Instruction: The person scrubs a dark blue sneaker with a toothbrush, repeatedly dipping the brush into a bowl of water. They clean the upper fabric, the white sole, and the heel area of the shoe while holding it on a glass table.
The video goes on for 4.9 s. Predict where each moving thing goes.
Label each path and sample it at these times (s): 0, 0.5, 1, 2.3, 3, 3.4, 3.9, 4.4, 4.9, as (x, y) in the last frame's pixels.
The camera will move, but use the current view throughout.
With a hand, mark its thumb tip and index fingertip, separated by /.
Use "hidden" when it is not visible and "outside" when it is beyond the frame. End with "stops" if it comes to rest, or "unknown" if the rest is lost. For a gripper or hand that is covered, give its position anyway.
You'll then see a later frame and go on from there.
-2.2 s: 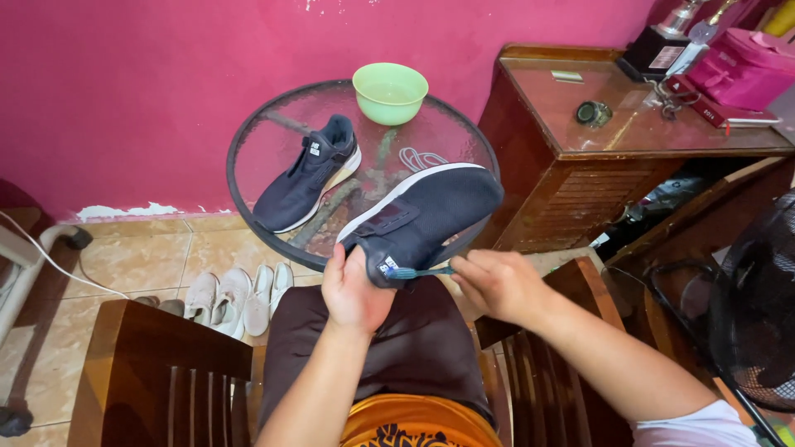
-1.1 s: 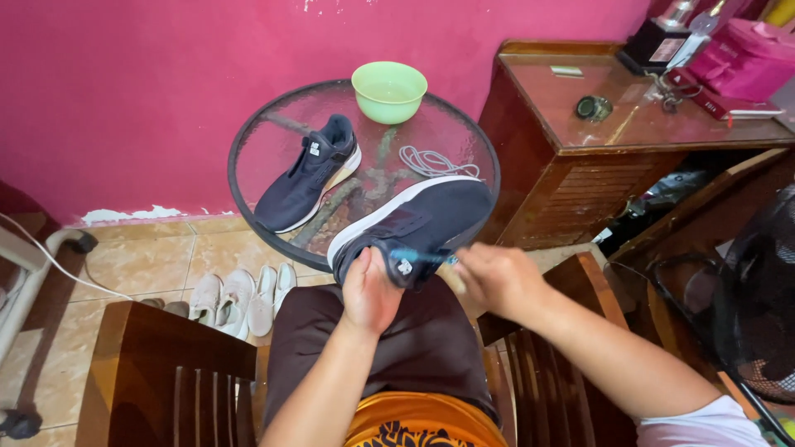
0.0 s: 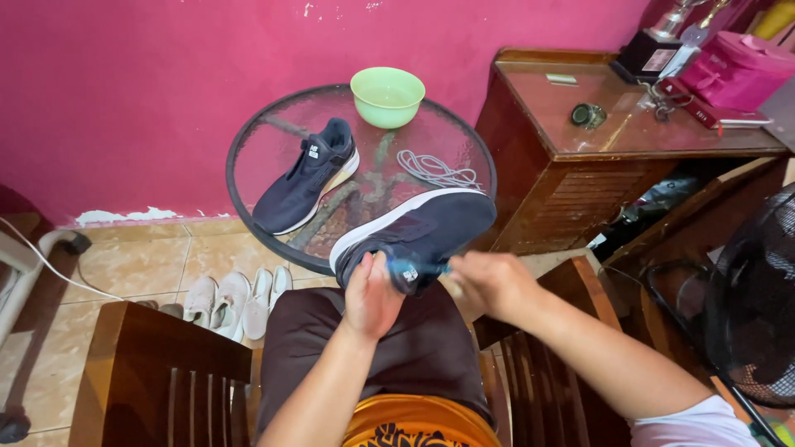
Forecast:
dark blue sneaker with white sole: (414, 233) (410, 239) (415, 237) (398, 214) (394, 215) (394, 210) (391, 214) (397, 219) (401, 224)
blue toothbrush: (429, 267) (433, 253) (426, 257) (436, 244) (417, 276) (416, 267) (414, 281) (445, 242) (414, 282)
left hand: (368, 249)/(409, 233) (370, 253)/(425, 231) (369, 264)/(433, 234) (335, 263)/(384, 215) (322, 260)/(375, 214) (319, 255)/(362, 231) (335, 249)/(368, 228) (358, 249)/(381, 231) (340, 261)/(383, 232)
right hand: (452, 276)/(453, 275) (462, 263)/(464, 260) (457, 266)/(454, 258) (468, 256)/(466, 253) (442, 283)/(444, 278) (449, 274)/(443, 266) (443, 284)/(442, 275) (470, 254)/(468, 243) (443, 289)/(437, 275)

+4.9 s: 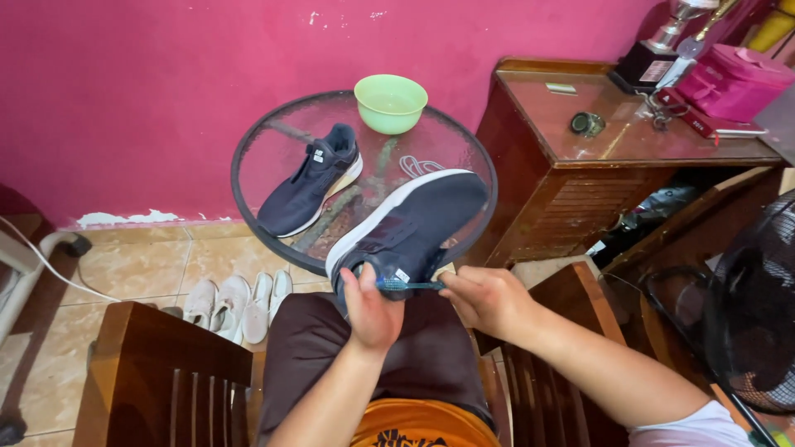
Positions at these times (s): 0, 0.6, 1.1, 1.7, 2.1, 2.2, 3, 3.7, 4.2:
dark blue sneaker with white sole: (406, 228) (411, 237) (417, 242) (416, 233) (405, 240) (417, 246) (417, 236) (412, 224) (394, 226)
blue toothbrush: (419, 286) (439, 264) (438, 270) (460, 253) (454, 277) (434, 303) (458, 265) (449, 233) (439, 233)
left hand: (346, 264)/(389, 236) (354, 283)/(421, 246) (373, 294)/(443, 270) (375, 270)/(410, 228) (393, 268)/(400, 235) (404, 266)/(414, 237) (363, 234)/(400, 222) (406, 195)/(414, 194) (385, 200)/(386, 197)
right hand: (447, 292)/(441, 279) (463, 273)/(461, 265) (471, 277)/(463, 268) (487, 264)/(482, 255) (481, 279)/(480, 270) (458, 300)/(460, 289) (483, 268)/(479, 263) (473, 252)/(462, 245) (464, 253)/(460, 244)

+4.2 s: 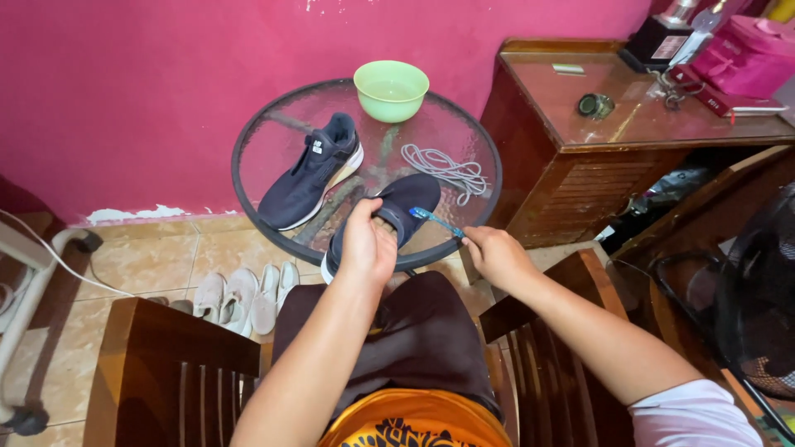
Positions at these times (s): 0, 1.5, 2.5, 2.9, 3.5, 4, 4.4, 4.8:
dark blue sneaker with white sole: (394, 217) (411, 230) (410, 227) (412, 224) (418, 226) (420, 239) (416, 236) (417, 233)
blue toothbrush: (441, 222) (443, 222) (446, 234) (447, 235) (442, 246) (459, 214) (459, 225) (449, 246)
left hand: (384, 191)/(385, 187) (390, 246)/(357, 229) (373, 240)/(352, 231) (379, 237)/(356, 227) (412, 251)/(369, 217) (423, 270)/(393, 219) (421, 281)/(396, 231) (416, 285)/(398, 233)
right hand: (467, 242)/(462, 234) (467, 243)/(461, 234) (468, 246)/(458, 236) (473, 245)/(464, 235) (470, 250)/(456, 241) (490, 237)/(480, 222) (494, 245)/(483, 231) (484, 254)/(471, 245)

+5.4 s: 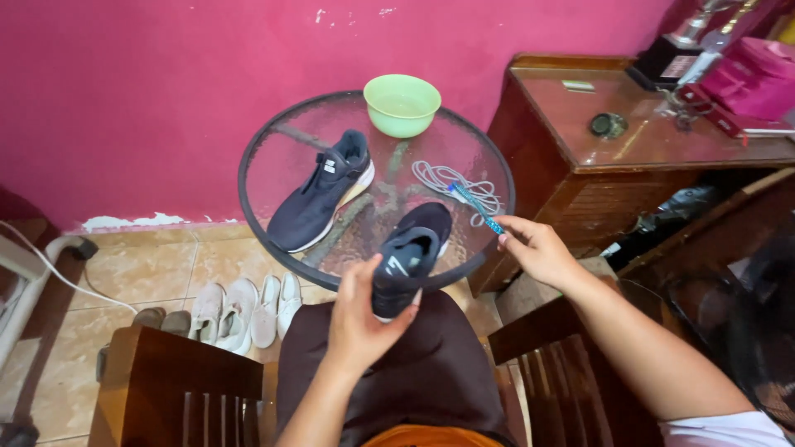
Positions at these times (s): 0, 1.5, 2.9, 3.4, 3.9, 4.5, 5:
dark blue sneaker with white sole: (411, 256) (402, 239) (391, 265) (381, 274) (389, 273) (394, 274) (396, 277)
blue toothbrush: (478, 209) (443, 107) (462, 226) (445, 232) (443, 251) stops
left hand: (413, 310)/(379, 255) (454, 301)/(430, 294) (388, 200)/(391, 210) (407, 217)/(394, 231) (412, 221)/(399, 239) (417, 193)/(412, 233) (409, 188)/(395, 231)
right hand: (503, 237)/(491, 220) (468, 111)/(465, 118) (519, 240)/(500, 230) (478, 241)/(471, 235) (474, 258)/(466, 250) (473, 257)/(465, 250) (480, 250)/(471, 245)

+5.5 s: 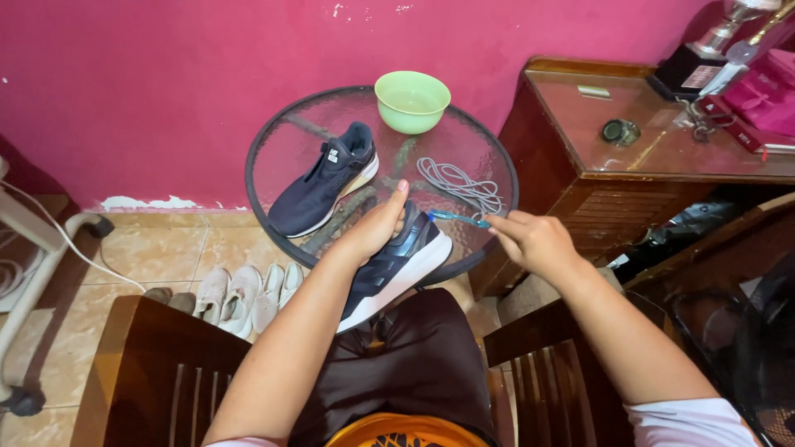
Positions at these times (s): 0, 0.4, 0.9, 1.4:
blue toothbrush: (462, 219) (455, 228) (440, 249) (458, 226)
left hand: (408, 181)/(395, 225) (406, 183)/(398, 231) (406, 185)/(404, 232) (417, 197)/(397, 230)
right hand: (493, 232)/(488, 224) (485, 239)/(479, 231) (471, 253)/(464, 247) (491, 232)/(479, 225)

